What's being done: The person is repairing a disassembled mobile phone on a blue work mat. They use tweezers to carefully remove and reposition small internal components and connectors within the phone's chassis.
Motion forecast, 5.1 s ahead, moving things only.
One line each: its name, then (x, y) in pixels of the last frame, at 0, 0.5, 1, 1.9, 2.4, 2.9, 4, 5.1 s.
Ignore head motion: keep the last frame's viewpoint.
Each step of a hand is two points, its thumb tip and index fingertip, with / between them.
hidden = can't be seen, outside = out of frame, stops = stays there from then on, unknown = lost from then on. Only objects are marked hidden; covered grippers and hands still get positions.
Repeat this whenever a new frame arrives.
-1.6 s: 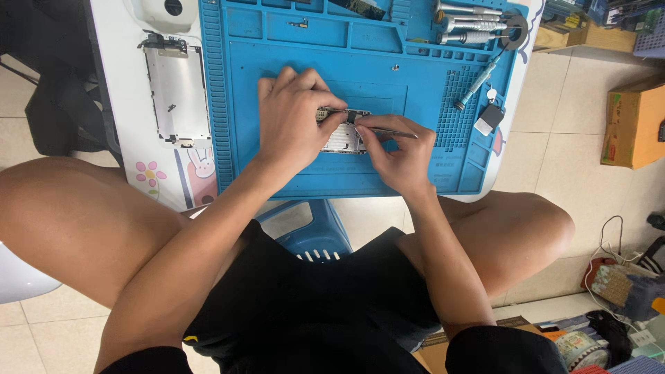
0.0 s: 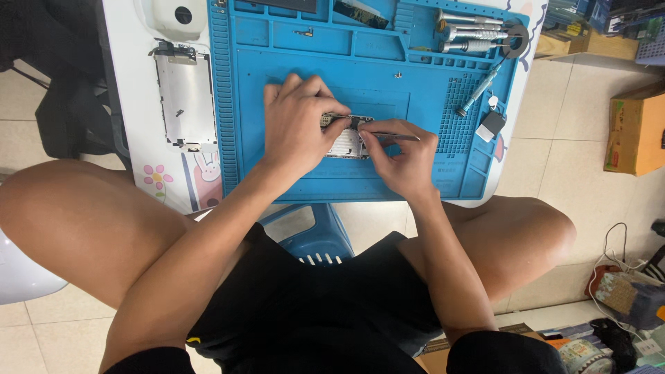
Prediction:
metal tweezers: (391, 134) (389, 135) (391, 136) (404, 133) (404, 132) (401, 137) (394, 138) (389, 140)
right hand: (365, 129)/(361, 127) (363, 130)/(362, 129) (366, 130)/(362, 130) (376, 126)/(374, 126) (377, 125)/(374, 124) (374, 129)/(371, 129) (366, 132)/(364, 131) (364, 132)/(361, 133)

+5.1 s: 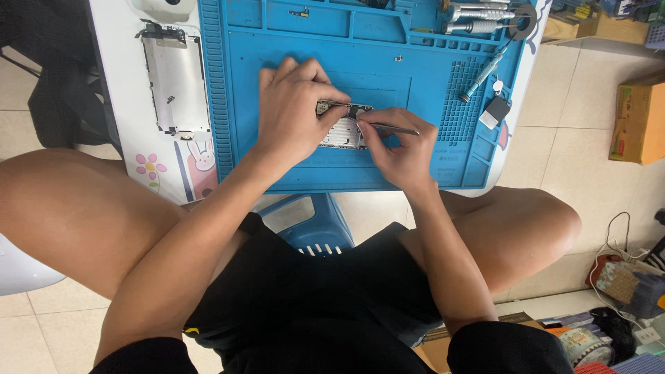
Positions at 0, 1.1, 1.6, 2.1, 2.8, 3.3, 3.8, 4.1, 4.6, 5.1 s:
opened phone chassis: (343, 127) (339, 125) (335, 124) (367, 93) (339, 101) (367, 129) (370, 131) (361, 137) stops
metal tweezers: (390, 127) (360, 119) (362, 127) (402, 111) (400, 137) (423, 135) (425, 135) (411, 141) (409, 143) (408, 131)
left hand: (349, 107)/(349, 98) (338, 120)/(342, 97) (326, 65)/(331, 41) (350, 99)/(294, 55) (358, 108)/(352, 107) (373, 142)/(366, 151) (379, 143)/(379, 131) (360, 112)/(368, 98) (359, 115)/(364, 99) (358, 111)/(364, 83)
right hand: (363, 119)/(360, 120) (347, 137)/(359, 107) (337, 150)/(367, 114) (364, 129)/(406, 100) (372, 125)/(378, 112) (388, 112)/(385, 116) (388, 114)/(391, 128) (376, 120)/(382, 132) (374, 122)/(379, 132) (378, 113)/(380, 128)

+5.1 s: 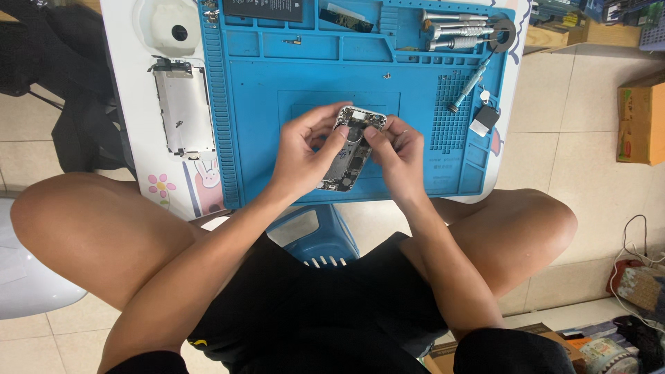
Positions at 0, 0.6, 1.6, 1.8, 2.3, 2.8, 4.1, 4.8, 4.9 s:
metal tweezers: (398, 143) (417, 136) (393, 129) (386, 132) (380, 127) (379, 128) (372, 146) (360, 173) (360, 174)
left hand: (348, 127)/(352, 101) (340, 127)/(343, 110) (340, 136)/(336, 94) (340, 138)/(336, 95) (340, 139)/(335, 95) (342, 136)/(338, 93) (342, 138)/(338, 95) (345, 141)/(343, 97) (345, 142)/(344, 97)
right hand: (369, 128)/(371, 142) (402, 114)/(379, 118) (368, 122)/(369, 119) (361, 126)/(367, 124) (359, 121)/(365, 119) (356, 127)/(363, 120) (351, 132)/(352, 133) (349, 146)/(342, 147) (350, 148)/(342, 149)

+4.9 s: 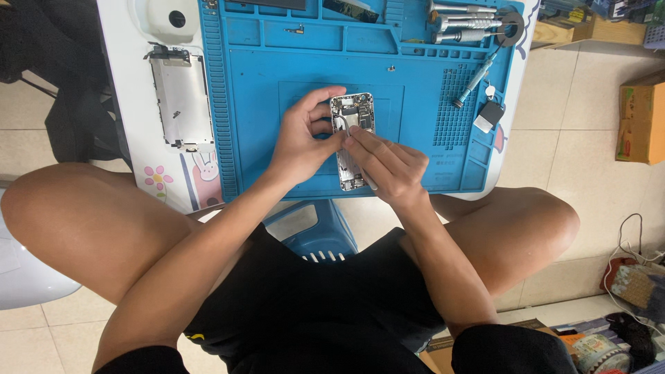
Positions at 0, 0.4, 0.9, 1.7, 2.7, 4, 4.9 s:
opened phone chassis: (353, 140) (354, 142) (355, 143) (354, 144) (355, 143) (342, 142) (324, 124)
metal tweezers: (363, 168) (365, 170) (376, 151) (379, 150) (435, 111) (424, 127) (376, 127)
left hand: (346, 135)/(346, 88) (345, 137)/(349, 91) (351, 137)/(351, 91) (351, 136)/(353, 89) (348, 132)/(352, 87) (346, 113)/(339, 91) (313, 89)/(301, 75)
right hand: (353, 142)/(344, 142) (350, 144)/(346, 142) (356, 133)/(353, 135) (359, 129)/(356, 132) (420, 100)/(416, 103) (432, 114)/(395, 118) (360, 137)/(348, 131)

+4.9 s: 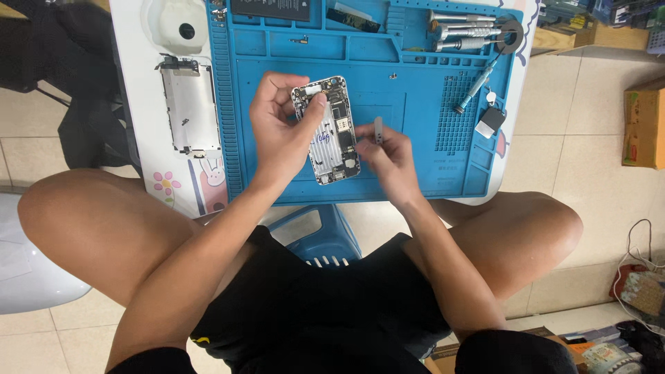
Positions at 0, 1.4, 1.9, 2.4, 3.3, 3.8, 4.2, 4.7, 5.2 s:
opened phone chassis: (327, 130) (337, 111) (338, 117) (341, 118) (340, 115) (340, 114) (337, 115) (337, 119) (339, 120)
metal tweezers: (378, 133) (389, 136) (389, 139) stops
left hand: (317, 97)/(305, 83) (353, 118)/(342, 104) (350, 126)/(343, 107) (351, 128)/(345, 110) (352, 124)/(345, 105) (356, 122)/(346, 108) (353, 123)/(343, 110) (352, 128)/(340, 114) (352, 130)/(343, 113)

